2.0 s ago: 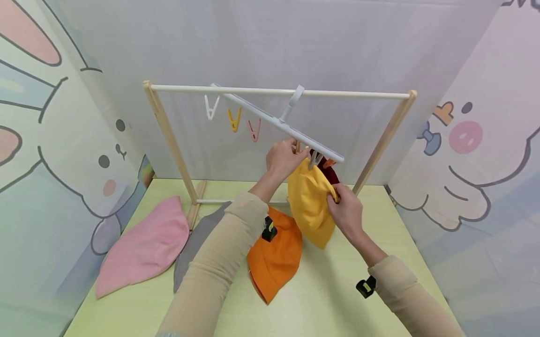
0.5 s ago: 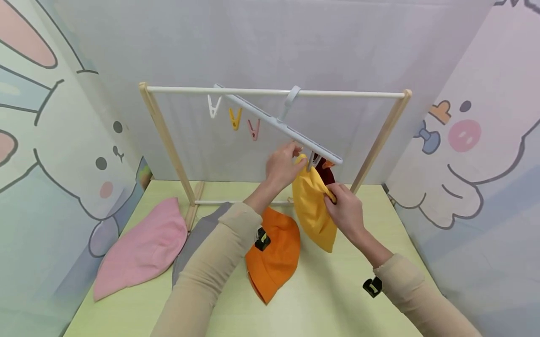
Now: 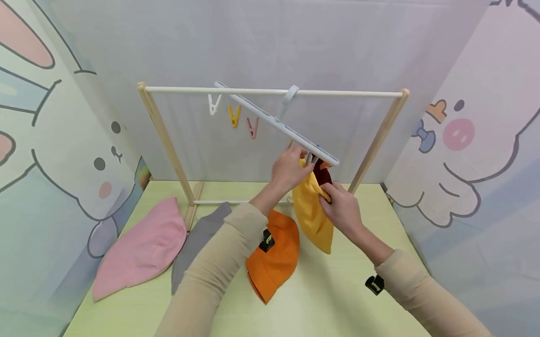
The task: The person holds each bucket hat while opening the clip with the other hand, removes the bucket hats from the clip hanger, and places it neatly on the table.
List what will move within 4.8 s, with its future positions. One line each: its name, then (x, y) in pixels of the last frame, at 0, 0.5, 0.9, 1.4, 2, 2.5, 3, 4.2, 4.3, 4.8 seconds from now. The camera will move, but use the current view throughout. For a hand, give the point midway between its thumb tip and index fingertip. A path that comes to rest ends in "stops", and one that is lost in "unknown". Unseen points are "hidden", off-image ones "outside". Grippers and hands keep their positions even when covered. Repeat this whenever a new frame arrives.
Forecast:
yellow bucket hat: (312, 208) (310, 213) (308, 218) (308, 218) (307, 219) (306, 219) (307, 225) (315, 229) stops
right hand: (321, 195) (316, 197) (312, 198) (311, 198) (311, 199) (312, 199) (315, 202) (326, 209) (327, 210) (330, 212)

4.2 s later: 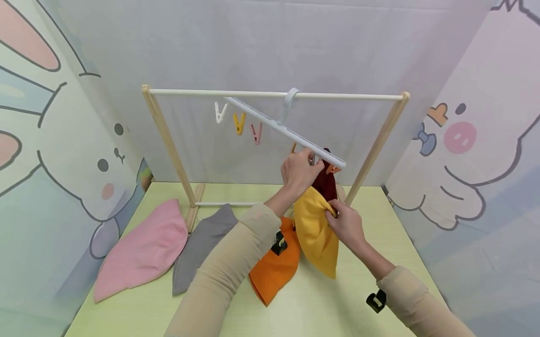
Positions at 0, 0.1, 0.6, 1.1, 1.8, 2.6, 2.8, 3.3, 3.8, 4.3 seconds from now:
yellow bucket hat: (316, 230) (317, 230) (317, 233) (317, 234) (319, 234) (323, 243) (324, 244) (326, 248) (327, 251) (328, 253)
pale blue clip hanger: (283, 129) (282, 128) (278, 129) (271, 129) (263, 129) stops
left hand: (318, 162) (318, 162) (317, 162) (313, 159) (309, 156) stops
right hand: (328, 211) (328, 211) (331, 214) (334, 217) (342, 219) (348, 222) (350, 225) (355, 232) (357, 236) (359, 239)

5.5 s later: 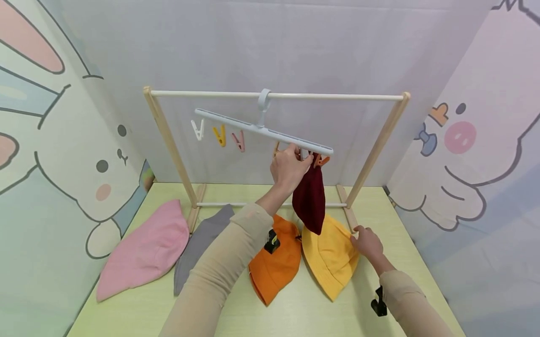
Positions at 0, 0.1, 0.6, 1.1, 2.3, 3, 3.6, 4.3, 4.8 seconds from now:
maroon bucket hat: (310, 198) (310, 198) (310, 198) (310, 198) (310, 198) (308, 200) (307, 201) (304, 207) (306, 214)
right hand: (357, 236) (357, 235) (352, 223) (343, 219) (322, 215) (316, 216) (316, 217) (317, 219) (319, 223)

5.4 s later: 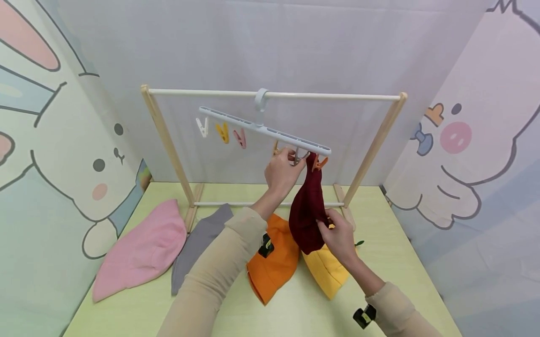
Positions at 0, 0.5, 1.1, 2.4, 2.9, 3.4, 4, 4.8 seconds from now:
maroon bucket hat: (308, 213) (309, 213) (308, 215) (308, 226) (307, 230) (307, 230) (308, 232) (311, 234)
left hand: (301, 156) (300, 156) (313, 162) (318, 167) (317, 168) stops
right hand: (320, 221) (320, 220) (320, 221) (316, 228) (315, 231) (316, 231) (317, 230) (320, 233)

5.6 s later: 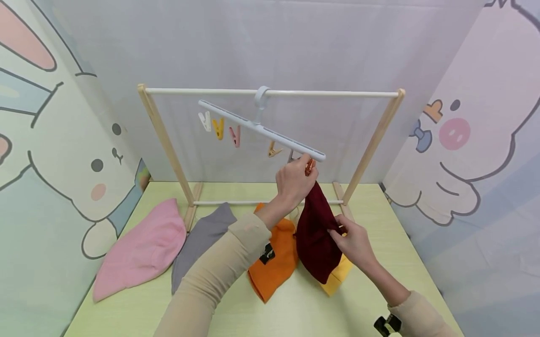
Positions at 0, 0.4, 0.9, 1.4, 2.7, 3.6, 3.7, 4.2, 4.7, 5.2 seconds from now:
maroon bucket hat: (318, 237) (325, 234) (337, 228) (349, 229) (383, 233) (382, 240) (383, 242) (383, 245) (387, 245) (391, 243)
right hand: (331, 231) (340, 228) (354, 224) (367, 223) (404, 219) (404, 227) (405, 228) (408, 229) (414, 227) (427, 230)

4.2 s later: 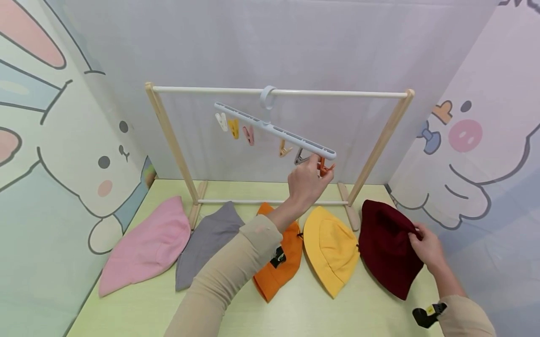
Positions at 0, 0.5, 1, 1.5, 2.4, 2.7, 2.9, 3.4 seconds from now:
maroon bucket hat: (389, 247) (393, 248) (397, 246) (401, 246) (391, 250) stops
right hand: (415, 232) (421, 230) (434, 233) (442, 242) (431, 255) (429, 260) stops

